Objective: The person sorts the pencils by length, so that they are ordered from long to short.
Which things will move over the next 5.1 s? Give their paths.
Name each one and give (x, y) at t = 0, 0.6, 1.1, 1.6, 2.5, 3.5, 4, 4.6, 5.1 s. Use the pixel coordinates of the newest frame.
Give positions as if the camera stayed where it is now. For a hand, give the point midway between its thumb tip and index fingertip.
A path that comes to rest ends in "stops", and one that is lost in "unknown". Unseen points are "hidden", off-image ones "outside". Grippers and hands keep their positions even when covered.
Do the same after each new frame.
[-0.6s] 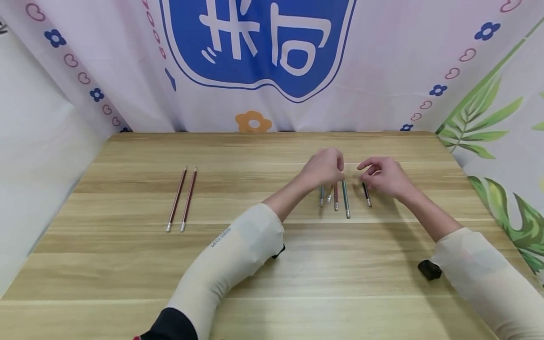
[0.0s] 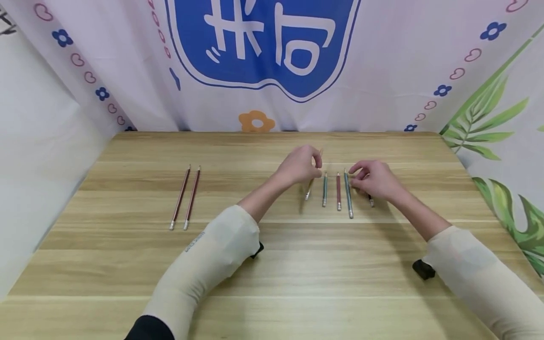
yellow pencil: (313, 179) (295, 178) (281, 180) (271, 182) (265, 181) (246, 178) (239, 181) (230, 183) (225, 188)
long teal pencil: (348, 195) (348, 195) (347, 196) (351, 196) (355, 193) (344, 186) (334, 187) (320, 188) (311, 190)
left hand: (311, 173) (292, 174) (277, 177) (268, 176) (261, 176) (245, 173) (238, 174) (228, 177) (222, 181)
right hand: (343, 180) (337, 181) (336, 182) (338, 182) (341, 176) (330, 168) (321, 169) (310, 171) (302, 173)

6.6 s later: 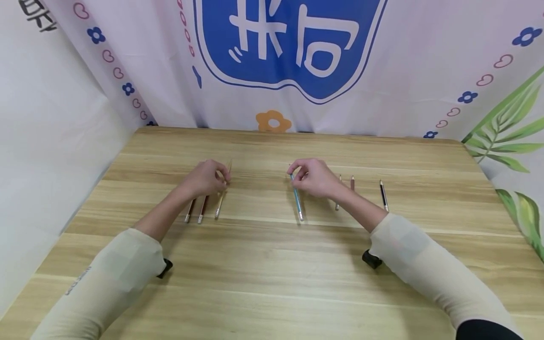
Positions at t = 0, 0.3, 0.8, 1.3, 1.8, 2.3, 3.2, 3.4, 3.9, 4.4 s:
long teal pencil: (297, 196) (291, 196) (284, 197) (278, 197) (274, 197) (264, 196) (254, 196) (252, 197) (243, 198) (236, 198)
right hand: (283, 180) (278, 180) (270, 180) (264, 181) (261, 180) (250, 180) (241, 182) (239, 182) (232, 182) (225, 181)

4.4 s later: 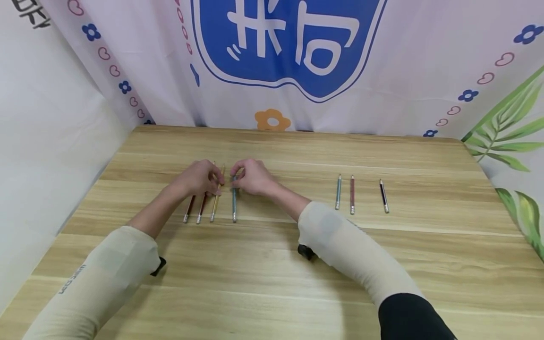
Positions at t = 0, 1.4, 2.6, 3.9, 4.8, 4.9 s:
left hand: (215, 190) (216, 190) (216, 190) (218, 184) (243, 177) (245, 177)
right hand: (224, 181) (220, 182) (220, 181) (233, 180) (262, 179) (266, 180)

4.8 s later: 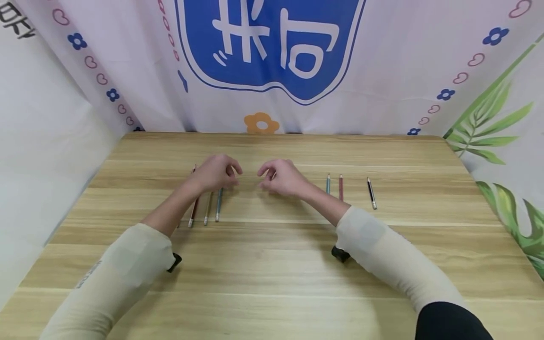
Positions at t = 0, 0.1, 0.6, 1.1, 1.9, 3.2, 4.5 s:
left hand: (233, 179) (235, 179) (250, 181) (268, 182) (289, 185) (335, 192) (342, 197)
right hand: (252, 181) (255, 182) (274, 181) (293, 181) (315, 180) (346, 169) (346, 166)

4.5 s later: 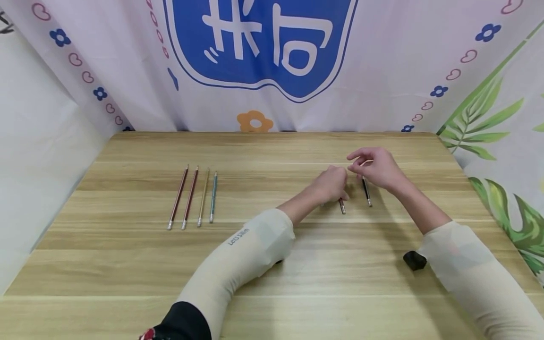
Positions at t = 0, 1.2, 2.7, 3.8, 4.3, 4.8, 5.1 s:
short red pencil: (341, 201) (325, 193) (280, 182) (259, 179) (248, 181) (237, 185) (232, 188)
left hand: (337, 195) (330, 183) (285, 174) (262, 174) (253, 175) (242, 179) (237, 181)
right hand: (341, 164) (342, 166) (319, 178) (312, 182) (313, 182) (312, 182) (308, 181)

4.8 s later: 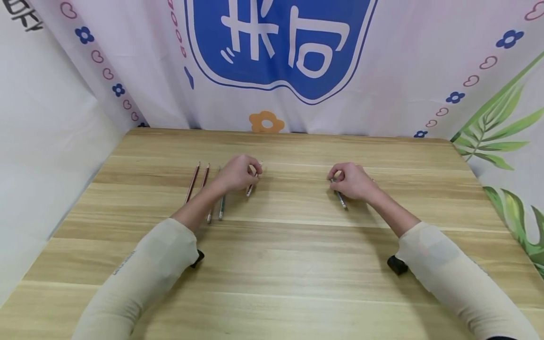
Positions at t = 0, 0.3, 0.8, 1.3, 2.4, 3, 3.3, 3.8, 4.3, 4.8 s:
short red pencil: (252, 183) (249, 186) (246, 188) (243, 191) (238, 194) (235, 196) stops
short blue pencil: (339, 195) (335, 193) (328, 192) (320, 192) (303, 192) (296, 191) (294, 190) (285, 191) (272, 194) (263, 196)
left hand: (252, 178) (247, 180) (243, 183) (241, 187) (235, 189) (232, 191) stops
right hand: (322, 183) (318, 183) (313, 181) (304, 181) (289, 181) (283, 179) (281, 178) (273, 179) (259, 183) (251, 185)

